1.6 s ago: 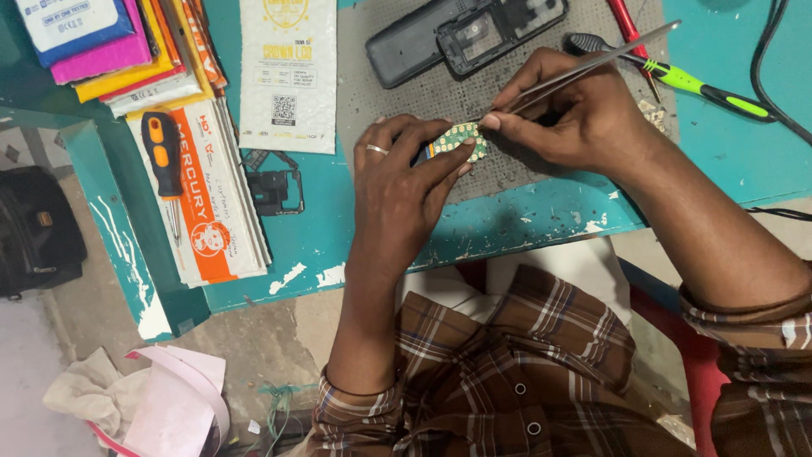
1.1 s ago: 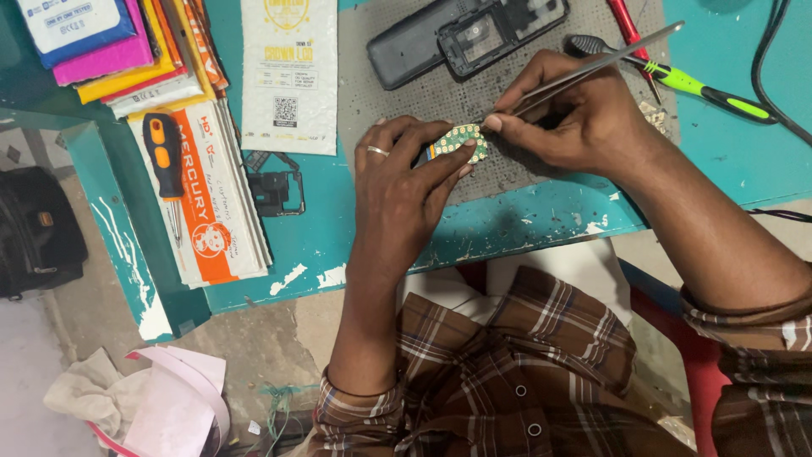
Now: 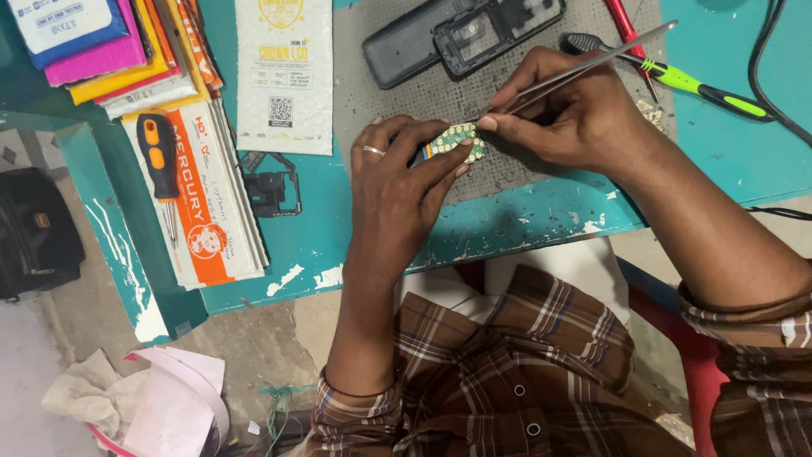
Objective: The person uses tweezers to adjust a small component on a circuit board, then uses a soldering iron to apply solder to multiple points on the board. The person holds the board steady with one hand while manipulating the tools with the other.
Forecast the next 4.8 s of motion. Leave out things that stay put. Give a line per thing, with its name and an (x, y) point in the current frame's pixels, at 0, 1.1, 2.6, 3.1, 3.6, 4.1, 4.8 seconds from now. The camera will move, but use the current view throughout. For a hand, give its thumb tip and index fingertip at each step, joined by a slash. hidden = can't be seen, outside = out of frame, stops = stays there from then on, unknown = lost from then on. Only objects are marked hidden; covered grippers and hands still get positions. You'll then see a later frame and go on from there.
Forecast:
metal tweezers: (577, 72) (579, 68) (577, 73) (573, 72) (646, 83) (663, 70) (544, 56)
left hand: (465, 170)/(469, 144) (466, 168)/(468, 143) (463, 170)/(468, 146) (464, 169)/(467, 146) (464, 167)/(426, 105) (392, 132)/(393, 117) (403, 133)/(398, 112)
right hand: (491, 128)/(506, 106) (494, 125)/(508, 101) (490, 129)/(508, 105) (489, 130)/(505, 107) (544, 59)/(558, 43) (587, 63)/(580, 54) (523, 73)/(545, 75)

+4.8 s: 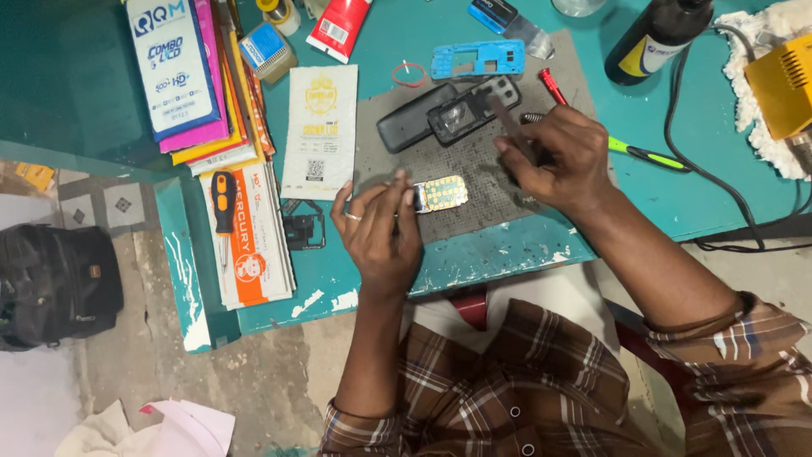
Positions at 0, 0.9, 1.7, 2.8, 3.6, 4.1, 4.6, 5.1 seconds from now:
metal tweezers: (514, 131) (492, 140) stops
phone circuit board with screen: (424, 197) (411, 195) (415, 194) (424, 194) (424, 196) (438, 204) stops
yellow and black soldering iron: hidden outside outside outside (581, 230) (507, 232) stops
left hand: (408, 190)/(404, 173) (403, 197)/(393, 210) (402, 193)/(392, 188) (418, 198)/(408, 189) (429, 216)/(409, 159) (449, 221)/(409, 165) stops
right hand: (505, 144)/(523, 145) (578, 127)/(576, 133) outside outside (594, 243)/(595, 220) (511, 249)/(508, 228) stops

